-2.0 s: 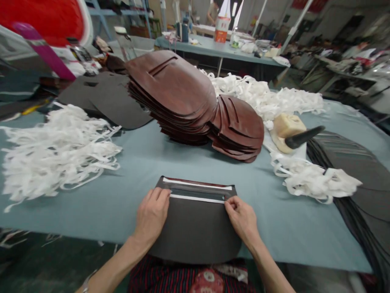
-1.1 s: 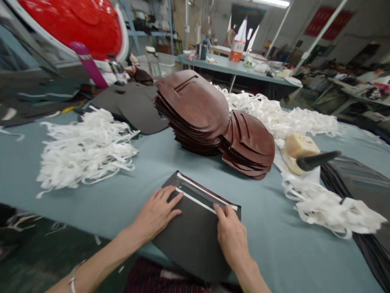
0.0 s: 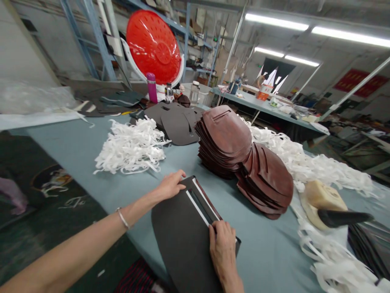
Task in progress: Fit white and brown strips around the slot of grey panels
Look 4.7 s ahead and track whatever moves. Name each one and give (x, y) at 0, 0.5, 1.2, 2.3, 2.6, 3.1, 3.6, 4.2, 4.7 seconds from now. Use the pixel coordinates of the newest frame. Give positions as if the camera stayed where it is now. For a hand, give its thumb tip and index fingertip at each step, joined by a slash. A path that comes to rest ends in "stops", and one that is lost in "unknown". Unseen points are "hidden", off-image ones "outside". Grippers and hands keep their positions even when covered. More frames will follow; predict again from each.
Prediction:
grey slotted panel with brown leather face: (188, 240) (190, 240) (190, 240) (190, 240) (190, 240) (190, 240) (190, 240) (190, 240) (196, 245)
white reinforcing strip: (198, 209) (192, 199) (201, 217) (208, 227) (207, 223) (208, 229) (203, 220) (207, 227) (210, 230)
left hand: (184, 187)/(187, 180) (183, 200)/(190, 195) (187, 204)/(194, 202) (200, 228)/(206, 223) (199, 226)/(209, 216) (200, 232)/(209, 228) (203, 248)/(213, 242) (205, 259)/(217, 252) (197, 221)/(204, 210)
right hand: (213, 225)/(213, 231) (199, 203)/(193, 201) (215, 239)/(210, 236) (223, 243)/(221, 237) (214, 228)/(209, 225) (216, 244)/(210, 237) (222, 262)/(214, 250) (228, 277)/(221, 264) (224, 277)/(217, 265)

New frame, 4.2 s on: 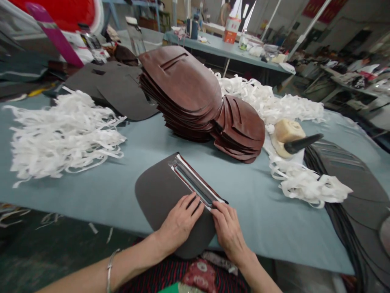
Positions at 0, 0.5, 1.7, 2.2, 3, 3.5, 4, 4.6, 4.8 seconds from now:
grey slotted panel with brown leather face: (177, 203) (183, 208) (169, 188) (182, 186) (183, 196) (183, 196) (183, 196) (183, 196) (182, 182)
white reinforcing strip: (191, 190) (194, 191) (191, 183) (166, 205) (190, 201) (190, 201) (190, 201) (190, 201) (183, 189)
white reinforcing strip: hidden hidden hidden hidden (136, 167) (199, 171) (207, 174) (219, 193) (213, 190)
tangled white strip: hidden hidden hidden hidden hidden (161, 170) (151, 170) (114, 161) (114, 161)
left hand: (196, 214)/(205, 205) (181, 188)/(185, 176) (181, 230)/(191, 225) (106, 161)/(112, 160) (111, 162)/(115, 154) (97, 151)/(100, 140) (174, 162)/(179, 162) (149, 173)/(150, 163) (154, 179)/(158, 172)

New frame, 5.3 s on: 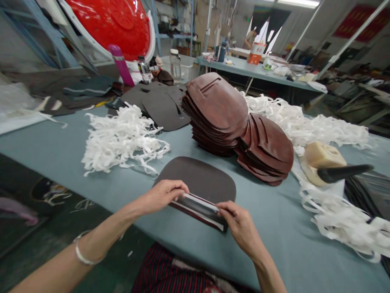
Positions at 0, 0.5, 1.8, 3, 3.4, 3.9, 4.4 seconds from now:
white reinforcing strip: (199, 198) (189, 194) stops
white reinforcing strip: (199, 202) (187, 206) (189, 203) (185, 200) (182, 197) (195, 205) (184, 203)
left hand: (187, 190)/(188, 195) (160, 191)/(161, 195) (154, 204)/(173, 194) (170, 199)/(171, 187) (168, 200)/(168, 189) (165, 198)/(166, 183) (167, 199)/(173, 186)
right hand: (220, 207)/(214, 210) (214, 215)/(212, 218) (219, 216)/(217, 220) (209, 205)/(206, 209) (206, 205)/(205, 209) (176, 187)/(170, 187) (202, 220)/(195, 211)

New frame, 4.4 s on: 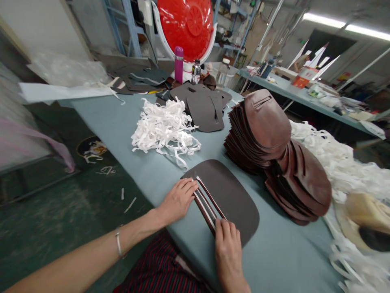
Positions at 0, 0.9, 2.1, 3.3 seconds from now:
left hand: (193, 197)/(200, 186) (192, 202)/(208, 201) (213, 244)/(226, 238) (210, 245)/(225, 241)
right hand: (221, 231)/(215, 219) (210, 212)/(206, 204) (227, 236)/(227, 241) (236, 250)/(229, 243)

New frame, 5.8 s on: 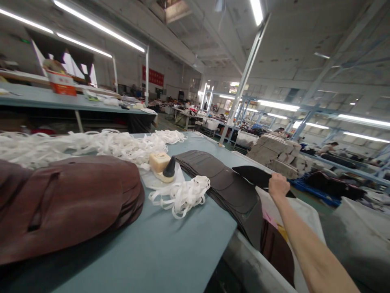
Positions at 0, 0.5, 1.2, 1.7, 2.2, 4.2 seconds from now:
grey slotted panel with pale smudge: (261, 177) (228, 237) outside outside hidden hidden
brown slotted panel with grey backing: (278, 252) (278, 252) (278, 252) (266, 174) (234, 199) (234, 199)
right hand: (273, 178)/(271, 177) (226, 195)/(217, 191) outside (293, 184)/(292, 177) (177, 238)/(180, 233) (177, 223)/(179, 220)

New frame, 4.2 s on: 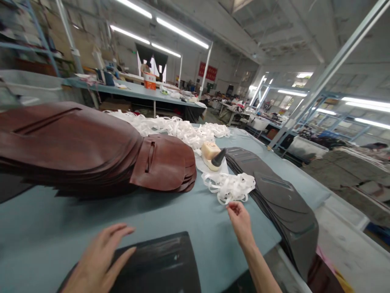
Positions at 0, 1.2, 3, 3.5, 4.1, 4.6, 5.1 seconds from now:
white reinforcing strip: (230, 203) (158, 270) (136, 250) (142, 248) (135, 251) (141, 254) (146, 252)
left hand: (134, 247)/(134, 230) (152, 274)/(155, 286) (86, 263)/(75, 278) (83, 266)/(76, 278) (99, 270)/(117, 251) (88, 275)/(88, 252) (83, 285)/(97, 273)
right hand: (226, 207)/(227, 206) (149, 279)/(146, 279) (178, 233)/(181, 231) (177, 233)/(182, 230) (163, 246)/(153, 244) (114, 258)/(103, 248) (112, 271)/(107, 272)

